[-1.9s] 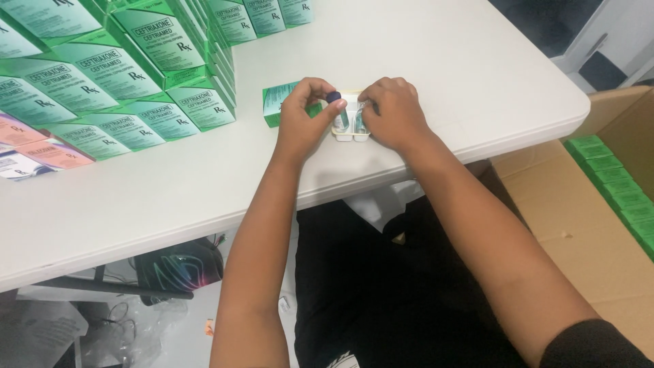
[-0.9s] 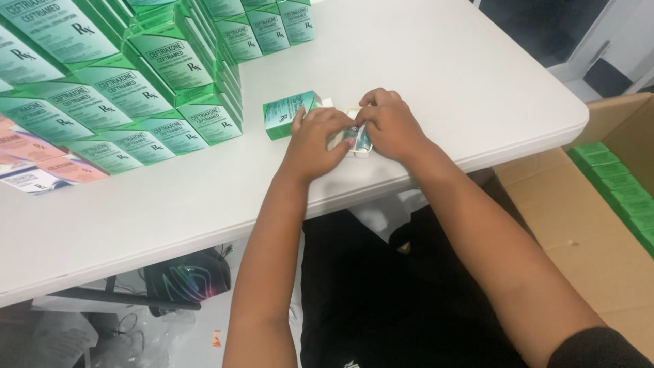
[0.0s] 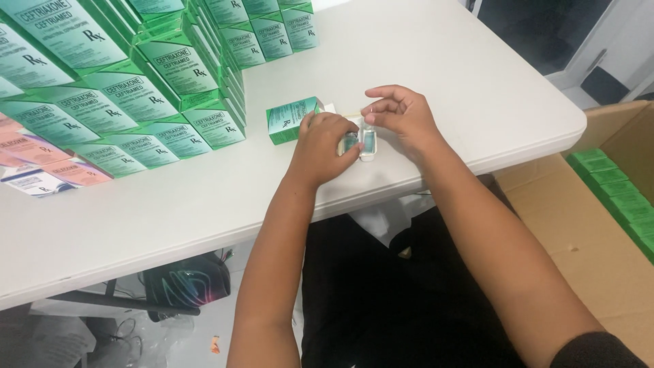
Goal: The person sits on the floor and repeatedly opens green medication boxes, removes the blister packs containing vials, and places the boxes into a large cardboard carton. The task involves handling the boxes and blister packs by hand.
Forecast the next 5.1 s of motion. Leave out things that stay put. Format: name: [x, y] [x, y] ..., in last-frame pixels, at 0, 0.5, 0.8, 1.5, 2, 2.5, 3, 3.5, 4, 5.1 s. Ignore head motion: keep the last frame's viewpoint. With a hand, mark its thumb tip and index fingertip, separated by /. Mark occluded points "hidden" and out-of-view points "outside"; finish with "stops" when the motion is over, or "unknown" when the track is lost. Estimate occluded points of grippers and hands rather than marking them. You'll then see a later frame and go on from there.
green medication box: [293, 120] [293, 120] [293, 120] [293, 120] [293, 120] [283, 122] [286, 125] [299, 131] [308, 133] [316, 129]
white plastic vial tray: [359, 139] [364, 141] [364, 142] [364, 145] [362, 142] [350, 145] [352, 138] [367, 121] [363, 119] [352, 123]
glass vial with dark cap: [350, 141] [358, 143] [358, 143] [356, 145] [353, 146] [343, 151] [343, 143] [354, 128] hidden hidden
folded paper leaflet: hidden hidden hidden hidden [384, 111] [352, 136] [357, 138] [366, 125] [361, 122] [352, 123]
left hand: [359, 147]/[354, 134] [369, 154]/[361, 137] [369, 155]/[361, 138] [365, 155]/[360, 140] [357, 153]/[364, 140] [315, 129]/[309, 106] [316, 128]/[307, 112] [333, 144]/[322, 113] [343, 152]/[333, 114] [348, 147]/[338, 107]
right hand: [368, 117]/[367, 95] [380, 102]/[379, 84] [373, 107]/[374, 94] [369, 118]/[374, 110] [384, 114]/[390, 99] [356, 122]/[357, 75] [352, 135]/[351, 105] [364, 110]/[368, 94] [366, 109]/[374, 102] [343, 125]/[359, 106]

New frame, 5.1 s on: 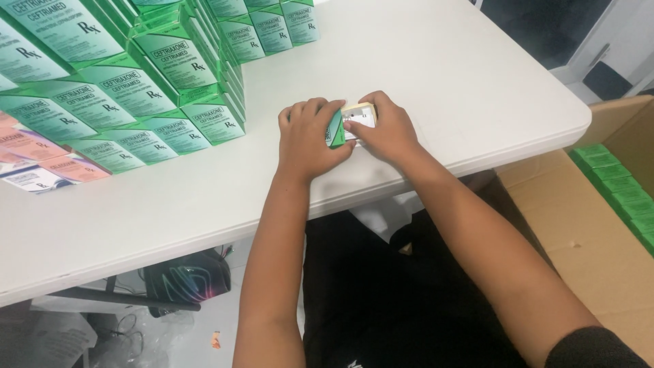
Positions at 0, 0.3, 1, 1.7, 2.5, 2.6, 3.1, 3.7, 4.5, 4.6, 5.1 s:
green medication box: [319, 129] [319, 127] [316, 133] [316, 126] [317, 120] [323, 121] [384, 137] [652, 140] [591, 175] [590, 165] hidden
left hand: [351, 147]/[341, 106] [353, 145]/[343, 103] [353, 149]/[346, 111] [363, 150]/[333, 106] [359, 147]/[307, 82] [352, 150]/[305, 83] [370, 127]/[367, 88] [630, 159]/[649, 122] [591, 185]/[578, 183] [594, 181]/[576, 181] [623, 116]/[604, 50]
right hand: [346, 124]/[363, 105] [348, 121]/[353, 97] [355, 135]/[344, 130] [351, 122]/[348, 92] [335, 146]/[330, 113] [332, 155]/[329, 107] [398, 130]/[385, 94] [653, 148]/[639, 120] [575, 183]/[577, 170] [579, 173]/[592, 159] [615, 86]/[618, 83]

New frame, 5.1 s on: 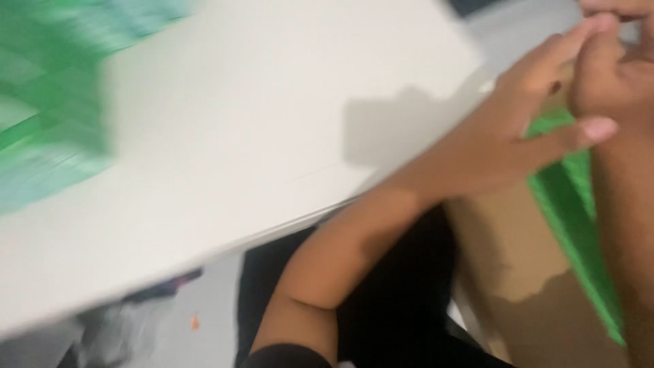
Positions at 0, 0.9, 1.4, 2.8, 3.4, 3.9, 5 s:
green medication box: hidden outside [26, 95] [183, 124] [181, 109] [179, 112] [165, 152]
white plastic vial tray: hidden hidden hidden [243, 110] [249, 145] [249, 145] [260, 132]
glass vial with dark cap: hidden hidden hidden [230, 105] [244, 145] [244, 145] [260, 133]
clear glass ampoule: hidden hidden hidden [79, 215] [122, 247] stops
left hand: [590, 124]/[567, 34] [36, 134]/outside [124, 103]/outside [201, 141]/[182, 92] [224, 119]/[226, 102] [195, 123]/[199, 89] [265, 159]/[246, 117]
right hand: [593, 53]/[597, 49] [10, 106]/outside [69, 74]/[81, 44] [279, 79]/[280, 91] [280, 100]/[281, 92] [251, 119]/[250, 99] [263, 117]/[270, 113]

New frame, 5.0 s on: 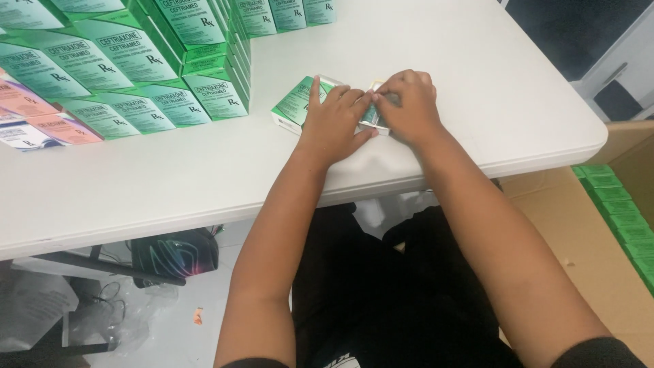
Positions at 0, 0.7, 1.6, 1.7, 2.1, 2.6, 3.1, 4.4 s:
white plastic vial tray: [375, 110] [376, 112] [385, 120] [385, 121] [380, 122] [381, 117] [382, 116] [381, 110]
clear glass ampoule: [386, 123] [386, 123] [386, 123] [386, 123] [389, 119] [391, 115] stops
left hand: [374, 133]/[369, 94] [369, 136]/[365, 105] [375, 144]/[371, 114] [377, 143]/[376, 103] [376, 142]/[379, 111] [374, 139]/[371, 113] [375, 139]/[373, 112] [376, 125]/[376, 93]
right hand: [377, 99]/[382, 97] [387, 85]/[385, 78] [374, 95]/[387, 93] [377, 100]/[384, 99] [384, 97]/[388, 105] [392, 89]/[401, 70] [405, 79]/[405, 59] [422, 81]/[430, 65]

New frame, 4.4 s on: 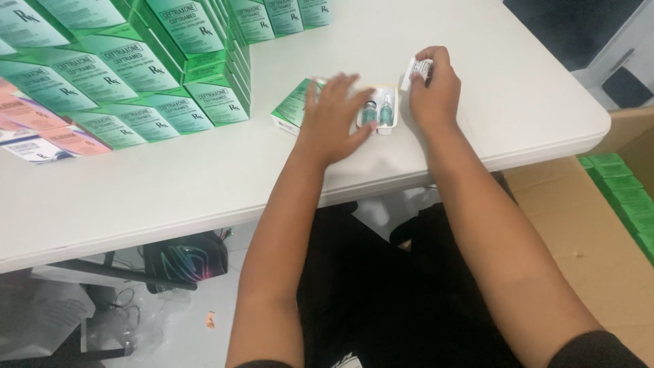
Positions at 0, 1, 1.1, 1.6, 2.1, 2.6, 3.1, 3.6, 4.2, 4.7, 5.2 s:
green medication box: [298, 106] [317, 100] [318, 102] [308, 107] [320, 116] [319, 115] [318, 111] [330, 107] [333, 112] [331, 113] [321, 109]
white plastic vial tray: [377, 109] [373, 112] [373, 112] [380, 115] [377, 100] [362, 111] [345, 104] hidden hidden hidden hidden
glass vial with dark cap: [369, 112] [364, 114] [364, 114] [369, 116] [364, 99] hidden hidden hidden hidden hidden hidden
folded paper leaflet: [416, 73] [378, 112] [377, 113] [379, 122] [371, 104] [359, 114] hidden hidden hidden hidden hidden
left hand: [373, 125]/[371, 93] [331, 93]/[321, 78] [334, 98]/[323, 78] [335, 106]/[331, 84] [357, 134]/[346, 91] [362, 143]/[344, 93] [358, 117]/[341, 77] [366, 121]/[350, 82] [381, 146]/[358, 83] [373, 144]/[350, 82] [337, 136]/[318, 75]
right hand: [417, 79]/[425, 63] [379, 109]/[383, 80] [382, 112]/[383, 82] [374, 123]/[381, 83] [377, 97]/[393, 71] [357, 109]/[373, 85] [353, 113]/[351, 78] [370, 96]/[369, 70] [351, 111]/[351, 70] [351, 111]/[363, 81] [329, 135]/[326, 92]

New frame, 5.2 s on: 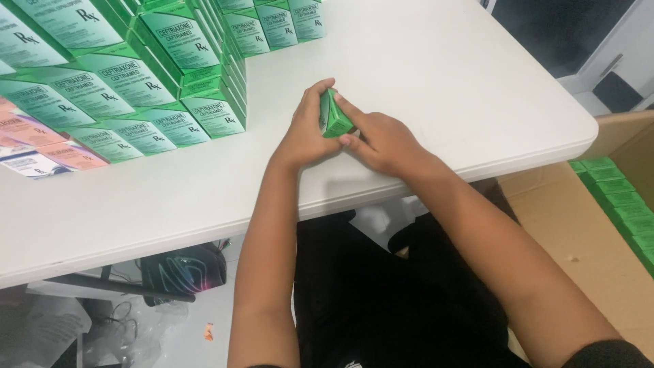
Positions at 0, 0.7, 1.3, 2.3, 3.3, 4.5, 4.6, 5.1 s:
green medication box: [332, 113] [506, 173] [614, 188] hidden hidden hidden hidden hidden
green medication box: hidden hidden hidden [203, 78] [236, 98] [361, 92] stops
left hand: [347, 140]/[330, 80] [488, 157]/[481, 127] [603, 191]/[591, 190] [590, 198]/[611, 166] [265, 123]/[221, 101] [362, 115]/[369, 67] stops
right hand: [340, 139]/[337, 97] [522, 159]/[499, 121] [612, 201]/[615, 177] [586, 94]/[605, 78] [242, 103]/[242, 72] [401, 87]/[396, 85] [402, 87]/[405, 67] [386, 97]/[383, 95]

